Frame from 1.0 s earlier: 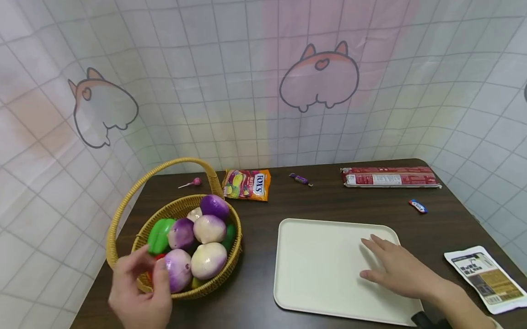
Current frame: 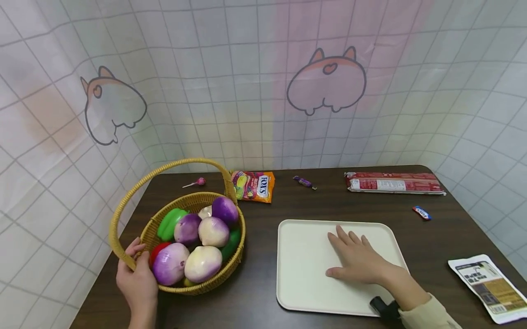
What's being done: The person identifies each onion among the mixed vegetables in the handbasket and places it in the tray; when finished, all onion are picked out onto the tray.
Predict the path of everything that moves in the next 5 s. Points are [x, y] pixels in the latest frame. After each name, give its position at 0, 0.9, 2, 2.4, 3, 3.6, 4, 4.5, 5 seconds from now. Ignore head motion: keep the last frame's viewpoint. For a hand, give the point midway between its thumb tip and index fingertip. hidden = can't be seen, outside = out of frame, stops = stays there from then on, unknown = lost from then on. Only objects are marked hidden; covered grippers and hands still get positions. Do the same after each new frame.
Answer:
yellow wicker basket: [191, 242] [200, 240] stops
mostly white onion: [203, 264] [203, 264] [209, 262] [212, 260] [215, 254] [205, 262] [204, 263] [217, 249] [258, 231]
left hand: [150, 244] [160, 234] [163, 241] stops
right hand: [324, 248] [251, 234] [209, 259] [210, 256] [223, 249] [211, 258] [205, 258] [215, 246] [258, 228]

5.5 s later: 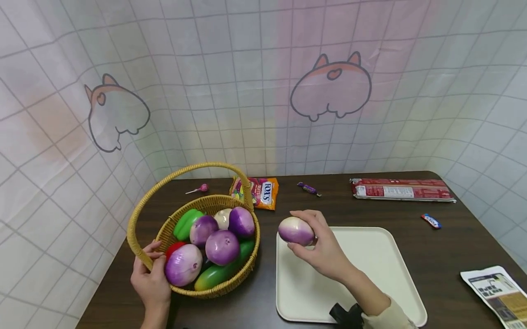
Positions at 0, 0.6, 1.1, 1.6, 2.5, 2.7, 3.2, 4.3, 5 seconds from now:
mostly white onion: [296, 231] [309, 225] [305, 234] [297, 240] [293, 239] stops
right hand: [287, 228] [304, 215] [300, 226] [293, 234] [292, 235] [292, 235] [296, 225] [232, 229] [216, 252]

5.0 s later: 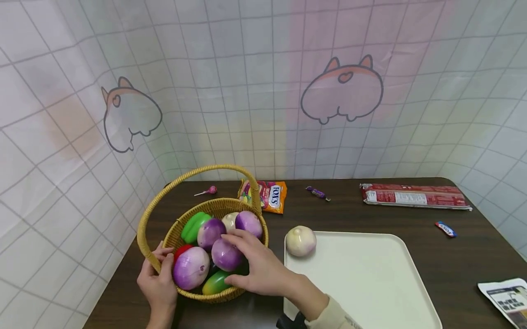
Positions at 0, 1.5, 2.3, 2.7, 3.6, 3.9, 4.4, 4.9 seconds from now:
white and purple onion: [227, 253] [241, 253] [297, 247] [330, 244] [346, 243] [343, 246] stops
right hand: [224, 253] [235, 248] [291, 242] [323, 241] [342, 238] stops

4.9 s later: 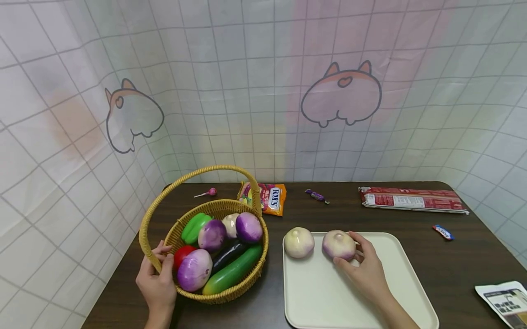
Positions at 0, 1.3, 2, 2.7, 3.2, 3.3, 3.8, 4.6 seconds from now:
purple onion: [195, 271] [195, 271] [195, 271] [195, 271] [195, 272] [196, 273] [200, 272] [243, 251]
right hand: [339, 242] [324, 232] [237, 248] [205, 254] [192, 263] [191, 265] [196, 267] [238, 246]

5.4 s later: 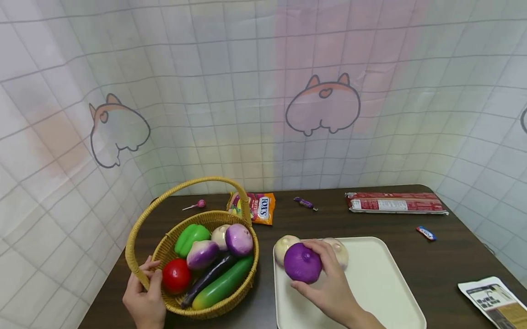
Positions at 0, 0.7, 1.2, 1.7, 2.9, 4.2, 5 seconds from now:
purple onion: [303, 263] [355, 254] [377, 245] [377, 248] [368, 248] stops
right hand: [295, 258] [347, 250] [370, 239] [370, 241] [367, 242] [285, 230] [235, 235]

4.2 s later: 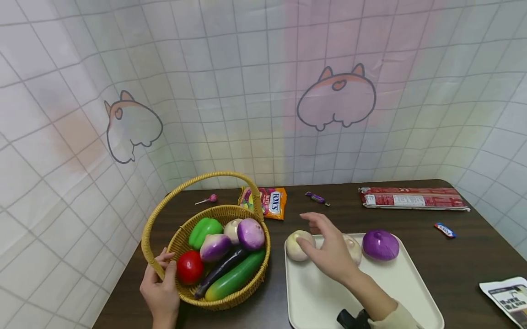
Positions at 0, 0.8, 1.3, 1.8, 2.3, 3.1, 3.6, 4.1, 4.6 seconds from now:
purple onion: [251, 234] [251, 234] [247, 240] [249, 241] [261, 242] [301, 266] [319, 268] [320, 275] [313, 281]
right hand: [297, 226] [247, 230] [241, 236] [243, 236] [253, 236] [292, 258] [312, 259] [313, 265] [306, 271]

